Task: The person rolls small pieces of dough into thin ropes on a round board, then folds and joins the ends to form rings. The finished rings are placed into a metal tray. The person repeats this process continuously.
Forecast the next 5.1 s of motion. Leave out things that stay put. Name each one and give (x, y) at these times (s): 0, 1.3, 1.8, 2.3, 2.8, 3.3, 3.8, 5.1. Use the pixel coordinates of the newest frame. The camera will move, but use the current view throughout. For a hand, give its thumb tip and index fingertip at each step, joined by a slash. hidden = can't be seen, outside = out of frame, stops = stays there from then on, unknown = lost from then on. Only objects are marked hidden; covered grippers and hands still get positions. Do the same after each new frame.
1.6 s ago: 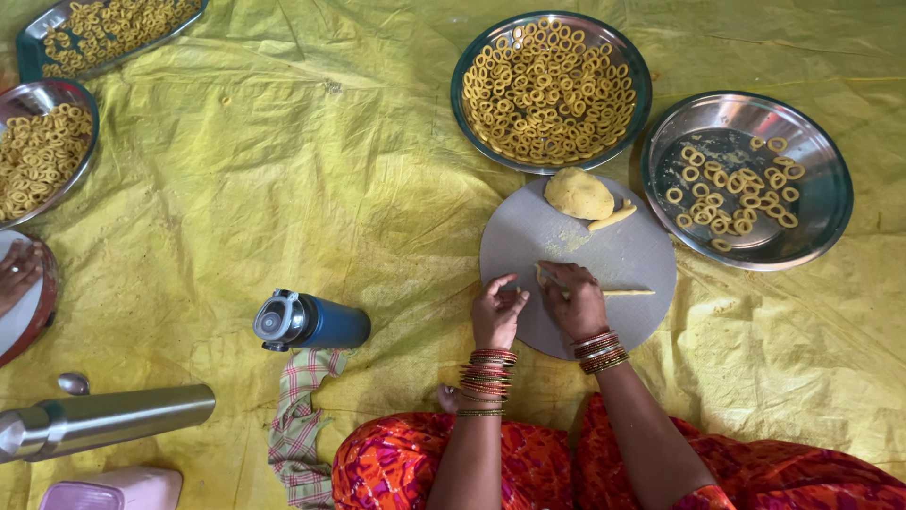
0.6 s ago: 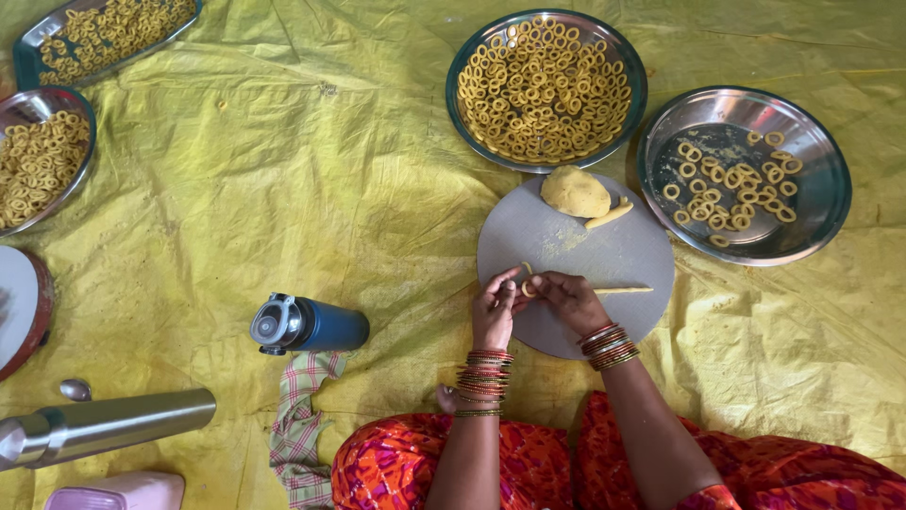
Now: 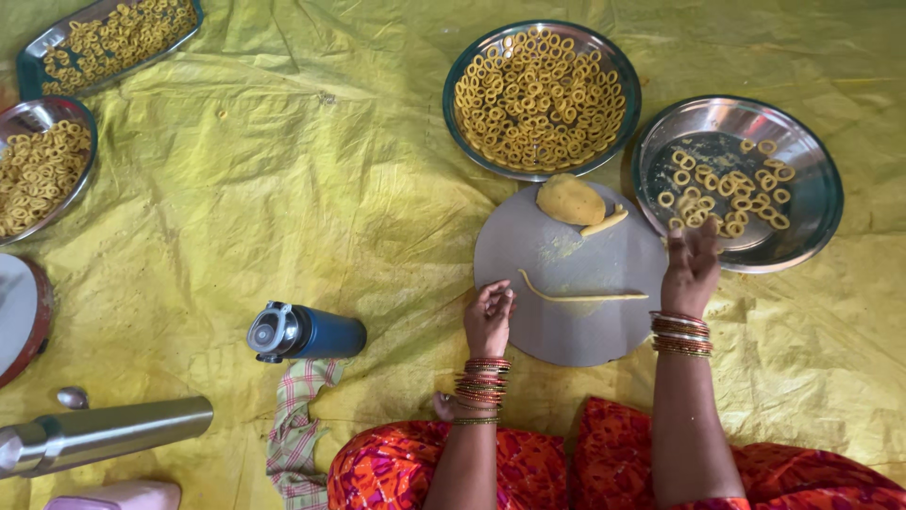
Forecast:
long thin dough rope: (578, 297) (569, 314) (564, 302) (566, 295) (574, 306) (565, 301) (559, 301) (567, 304)
left hand: (509, 293)/(507, 283) (498, 290)/(497, 273) (498, 290)/(496, 273) (502, 294)/(500, 278) (522, 307)/(512, 290) (507, 305)/(509, 302) (519, 293)/(522, 285) (532, 305)/(528, 289)
right hand: (676, 234)/(707, 218) (528, 366)/(549, 307) (531, 334)/(555, 280) (524, 315)/(550, 264) (534, 325)/(555, 278) (564, 308)/(562, 285) (549, 309)/(546, 295) (539, 314)/(538, 304)

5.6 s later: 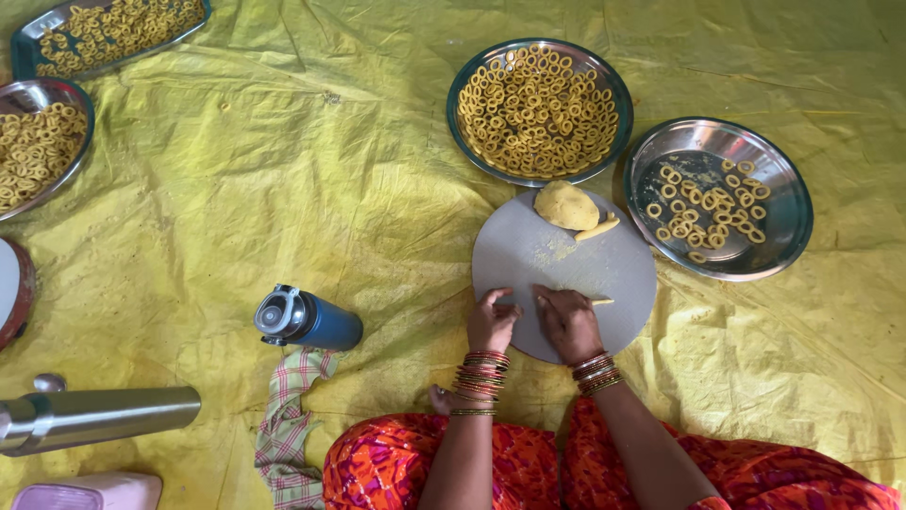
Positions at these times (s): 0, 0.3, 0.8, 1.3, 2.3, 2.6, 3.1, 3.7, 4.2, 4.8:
long thin dough rope: (592, 302) (591, 301) (586, 301) (586, 301) (555, 302) (555, 319) (557, 307) (554, 311) (559, 305) (561, 295)
left hand: (520, 308)/(511, 292) (519, 304)/(511, 290) (524, 306)/(519, 288) (526, 307)/(521, 286) (490, 299)/(493, 284) (489, 289)/(483, 271) (493, 286)/(485, 268) stops
right hand: (542, 304)/(536, 289) (542, 305)/(534, 284) (544, 305)/(534, 291) (545, 311)/(534, 301) (518, 313)/(538, 266) (516, 371)/(537, 312) (528, 349)/(533, 297) (530, 343)/(530, 298) (532, 337)/(525, 289) (525, 314)/(556, 266)

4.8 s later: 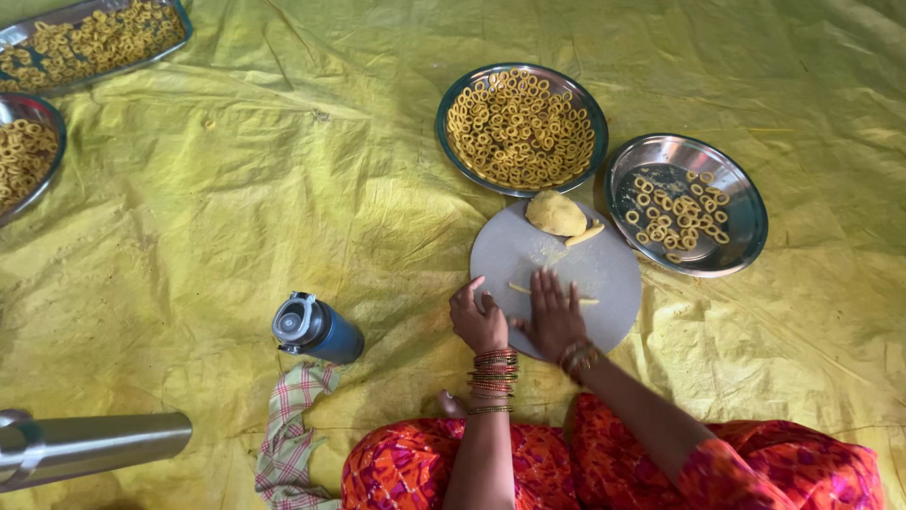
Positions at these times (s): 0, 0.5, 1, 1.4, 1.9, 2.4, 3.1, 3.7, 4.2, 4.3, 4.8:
long thin dough rope: (552, 296) (554, 285) (554, 293) (552, 319) (556, 308) (559, 289) (561, 306) (563, 307) (563, 291) (563, 302) (561, 302)
right hand: (512, 320)/(538, 272) (515, 294)/(547, 252) (518, 313)/(543, 265) (527, 372)/(543, 316) (529, 349)/(554, 296) (537, 306)/(569, 261) (543, 340)/(569, 291) (547, 341)/(573, 292) (542, 308)/(572, 263) (546, 334)/(574, 283) (526, 385)/(533, 323)

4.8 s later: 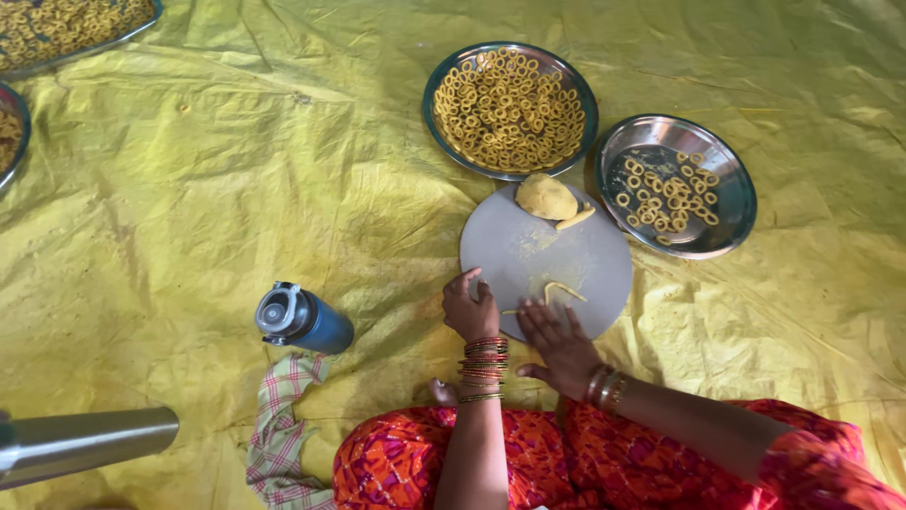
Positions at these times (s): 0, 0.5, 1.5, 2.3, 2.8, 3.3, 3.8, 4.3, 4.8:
long thin dough rope: (548, 288) (545, 285) (543, 280) (533, 297) (536, 294) (536, 283) (534, 289) (530, 297) (528, 305)
left hand: (482, 284)/(476, 271) (501, 312)/(506, 306) (463, 286)/(453, 261) (462, 287)/(451, 265) stops
right hand: (515, 371)/(520, 309) (578, 297)/(578, 282) (488, 294)/(498, 242) (488, 323)/(483, 277) (483, 325)/(486, 275) (494, 292)/(518, 248) (490, 300)/(512, 251) (493, 317)/(503, 266) (492, 337)/(502, 286)

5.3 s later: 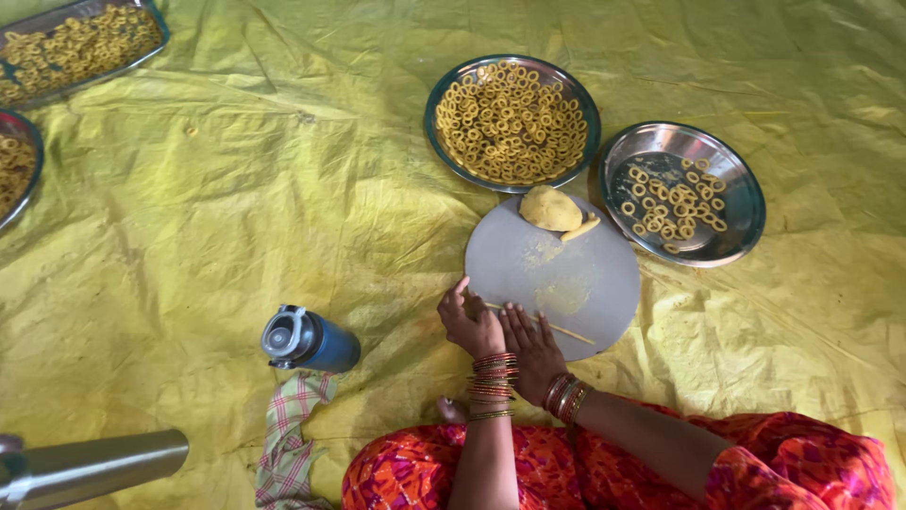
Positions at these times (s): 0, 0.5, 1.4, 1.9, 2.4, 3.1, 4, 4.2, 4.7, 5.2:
long thin dough rope: (539, 322) (544, 302) (545, 288) (552, 306) (556, 315) (544, 320) (538, 318) (534, 310) (528, 313) (526, 318)
left hand: (472, 294)/(464, 279) (470, 297)/(462, 281) (472, 300)/(463, 283) (472, 301)/(465, 284) (471, 301)/(463, 286) (489, 315)/(488, 296) (482, 314)/(479, 295) (518, 337)/(499, 302) (501, 331)/(484, 294) (514, 339)/(496, 321)
right hand: (507, 360)/(506, 310) (519, 342)/(545, 289) (527, 310)/(556, 267) (551, 350)/(573, 301) (560, 368)/(579, 315) (586, 354)/(592, 310) (550, 369)/(564, 315) (548, 359)/(566, 307) (543, 376)/(561, 321) (543, 370)/(560, 315)

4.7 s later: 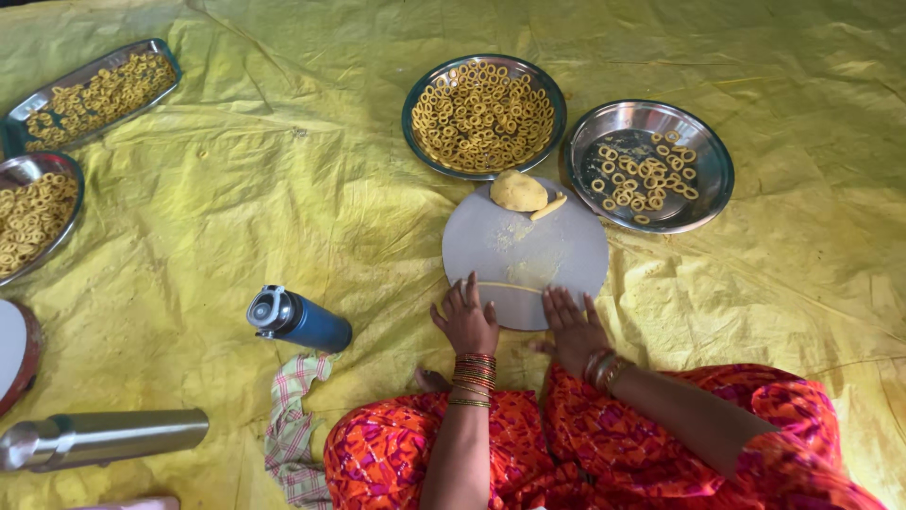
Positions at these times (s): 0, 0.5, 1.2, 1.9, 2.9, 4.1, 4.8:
left hand: (491, 304)/(470, 272) (504, 311)/(487, 297) (434, 268)/(410, 253) (459, 310)/(441, 290) (454, 306)/(438, 282) (451, 304)/(437, 281) (460, 298)/(455, 291)
right hand: (530, 343)/(546, 291) (532, 338)/(546, 287) (531, 351)/(543, 297) (524, 331)/(542, 283) (532, 336)/(552, 286) (538, 315)/(570, 273) (559, 287)/(577, 262)

